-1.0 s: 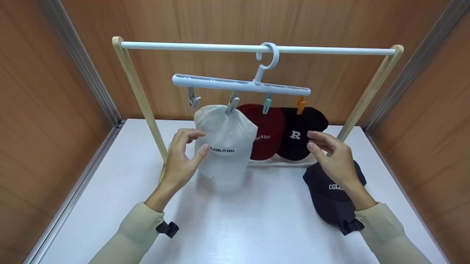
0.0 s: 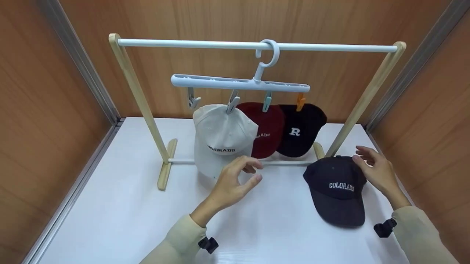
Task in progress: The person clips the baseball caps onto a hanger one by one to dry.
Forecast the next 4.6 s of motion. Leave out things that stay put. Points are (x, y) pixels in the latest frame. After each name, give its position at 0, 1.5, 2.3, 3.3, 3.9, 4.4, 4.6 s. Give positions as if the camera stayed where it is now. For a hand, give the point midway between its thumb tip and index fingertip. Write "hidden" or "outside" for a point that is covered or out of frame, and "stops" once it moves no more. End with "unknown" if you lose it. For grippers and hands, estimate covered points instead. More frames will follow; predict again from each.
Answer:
navy Colorado baseball cap: (336, 191) (338, 192) (331, 192) (311, 191) (297, 194) (280, 197) (277, 197)
left hand: (257, 171) (286, 172) (286, 169) (290, 164) (280, 167) (266, 169) (261, 169)
right hand: (351, 151) (342, 157) (331, 154) (306, 155) (297, 159) (284, 164) (280, 166)

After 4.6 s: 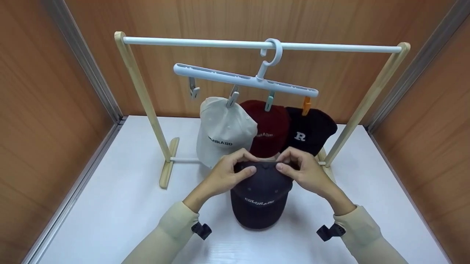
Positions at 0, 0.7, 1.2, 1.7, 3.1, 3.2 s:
navy Colorado baseball cap: (261, 194) (231, 187) (216, 181) (210, 177) (200, 159) (200, 159)
left hand: (254, 166) (226, 156) (210, 150) (198, 144) (194, 81) (195, 84)
right hand: (273, 166) (245, 161) (227, 155) (216, 149) (200, 127) (199, 126)

